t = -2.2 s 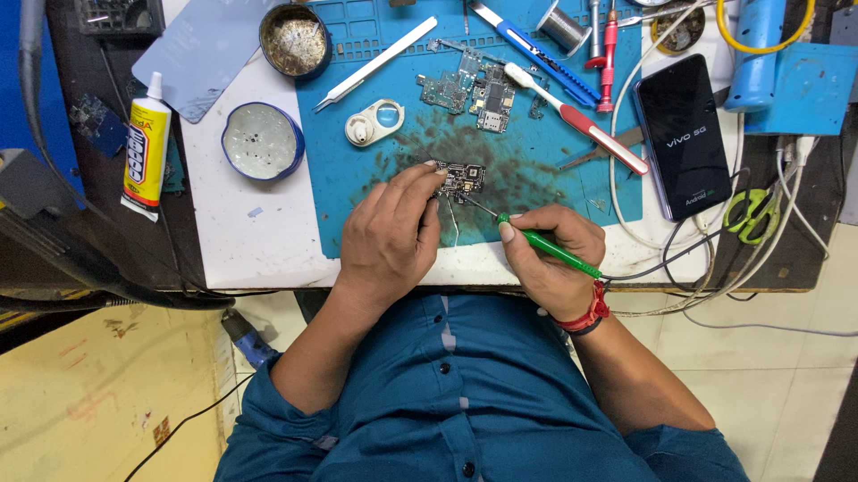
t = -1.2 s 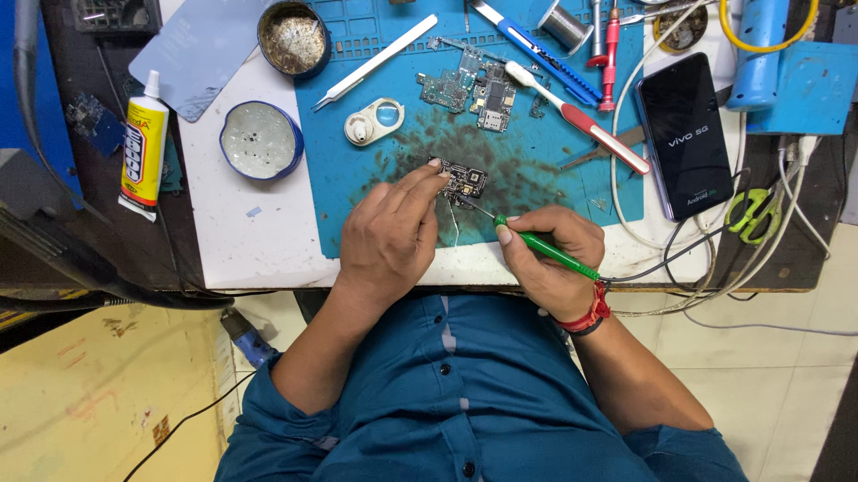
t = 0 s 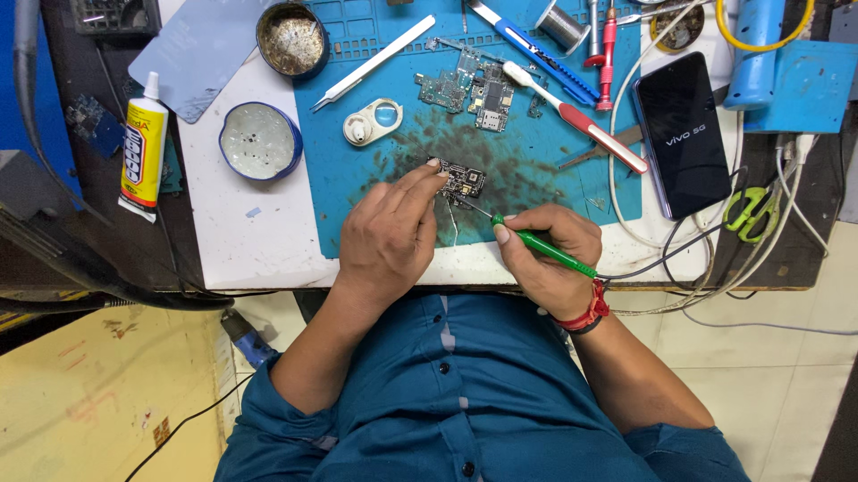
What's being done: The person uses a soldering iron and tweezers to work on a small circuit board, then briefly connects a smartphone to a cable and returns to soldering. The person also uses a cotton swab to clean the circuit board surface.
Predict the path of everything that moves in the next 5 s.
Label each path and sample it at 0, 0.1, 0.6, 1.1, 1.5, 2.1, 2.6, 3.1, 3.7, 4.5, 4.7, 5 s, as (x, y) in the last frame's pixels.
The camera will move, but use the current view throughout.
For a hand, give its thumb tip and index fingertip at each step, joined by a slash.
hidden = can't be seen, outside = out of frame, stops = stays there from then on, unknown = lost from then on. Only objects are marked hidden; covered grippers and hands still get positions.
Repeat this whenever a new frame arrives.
green soldering iron: (536, 241) (536, 241) (536, 241) (538, 240) (539, 240) (537, 241) (536, 242) (561, 233) (544, 248) stops
small black circuit board: (459, 178) (459, 178) (459, 177) (460, 178) (461, 177) (461, 178) (458, 178) (458, 186) (453, 199) stops
left hand: (426, 203)/(440, 174) (426, 203)/(440, 174) (428, 202)/(440, 173) (429, 203)/(442, 174) (429, 203)/(441, 173) (429, 202)/(441, 175) (428, 202)/(440, 174) (470, 214)/(439, 156) (449, 233)/(442, 161) stops
right hand: (500, 227)/(510, 223) (502, 226)/(511, 220) (501, 227)/(510, 221) (502, 224)/(511, 218) (503, 224)/(512, 220) (500, 229)/(509, 220) (500, 230)/(507, 222) (550, 221)/(557, 213) (511, 231)/(523, 228) (505, 228)/(515, 224) stops

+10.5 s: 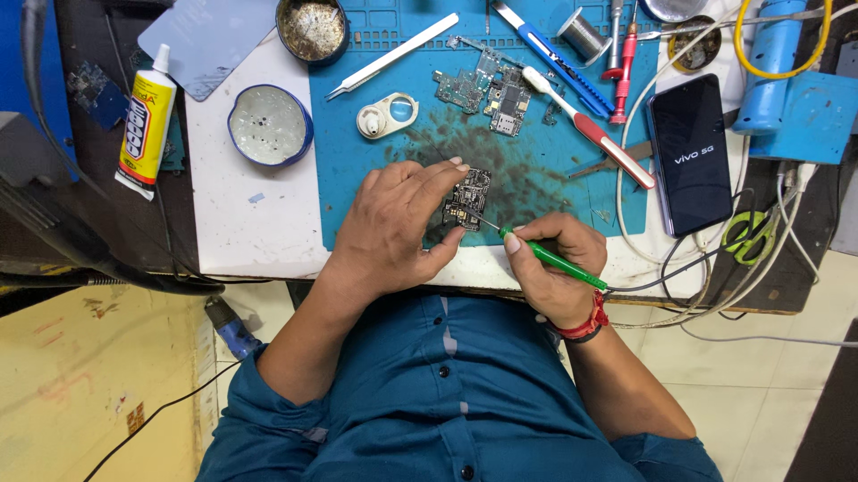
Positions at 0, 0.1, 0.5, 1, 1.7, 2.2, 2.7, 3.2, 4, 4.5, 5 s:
left hand: (458, 233)/(462, 166) (460, 234)/(461, 166) (462, 230)/(461, 164) (460, 220)/(452, 160) (450, 219)/(452, 187) stops
right hand: (512, 236)/(521, 235) (512, 235)/(521, 233) (520, 237)/(530, 233) (527, 240)/(540, 232) (511, 244)/(522, 241) stops

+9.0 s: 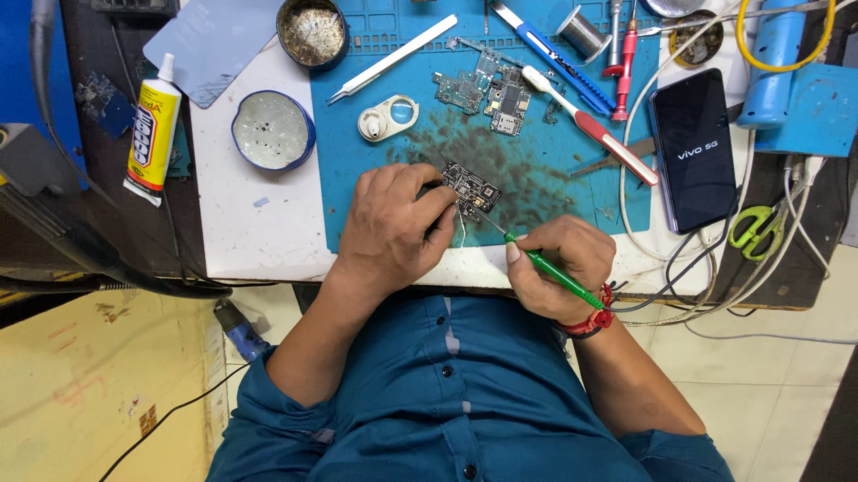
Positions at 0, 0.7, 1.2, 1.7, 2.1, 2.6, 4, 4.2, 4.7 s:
green soldering iron: (543, 265) (544, 266) (542, 265) (546, 262) (547, 263) (545, 263) (542, 264) (552, 261) (572, 250)
left hand: (455, 212)/(451, 194) (453, 212)/(451, 194) (453, 211)/(451, 194) (452, 211)/(450, 194) (452, 211)/(450, 194) (452, 211)/(450, 194) (449, 209)/(449, 192) (450, 208)/(452, 192) (447, 214)/(463, 167)
right hand: (513, 244)/(528, 243) (513, 246)/(527, 244) (512, 248)/(527, 247) (515, 243)/(531, 242) (518, 242)/(532, 240) (516, 244)/(530, 242) (512, 247)/(527, 246) (522, 241)/(537, 242) (548, 224)/(562, 223)

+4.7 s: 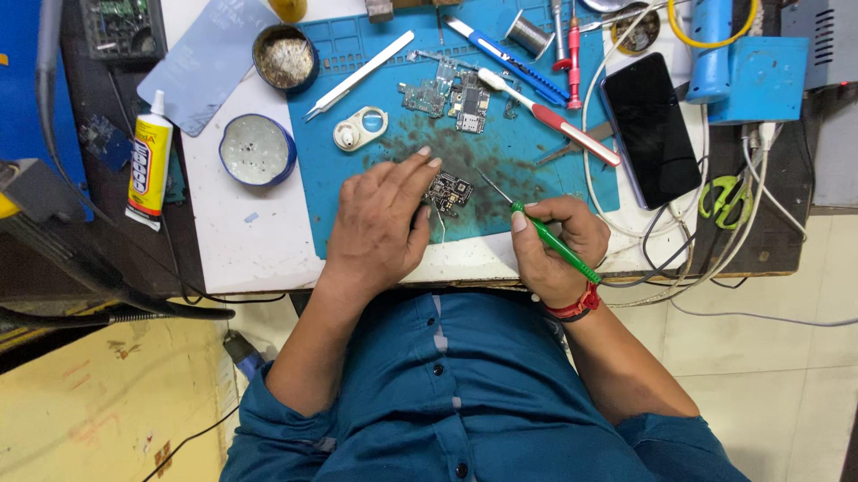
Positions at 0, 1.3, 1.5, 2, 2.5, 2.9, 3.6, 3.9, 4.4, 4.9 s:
green soldering iron: (546, 234) (546, 245) (521, 253) (516, 243) (516, 243) (513, 241) (513, 241) (522, 237) (704, 219) (812, 121)
small black circuit board: (445, 191) (437, 177) (438, 175) (438, 172) (437, 171) (437, 172) (436, 170) (436, 170) (438, 171) (444, 170)
left hand: (425, 212)/(433, 166) (435, 213)/(422, 169) (438, 212)/(424, 176) (437, 212)/(428, 187) (439, 213)/(427, 188) (437, 212)/(428, 185) (438, 211)/(430, 184) (435, 211)/(427, 184) (438, 212)/(429, 185) (442, 209)/(433, 184)
right hand: (520, 212)/(533, 210) (525, 221)/(534, 220) (498, 232)/(509, 228) (491, 227)/(501, 221) (490, 226)/(500, 221) (490, 223)/(500, 219) (487, 222)/(497, 217) (498, 222)/(507, 215) (695, 172)/(700, 177) outside

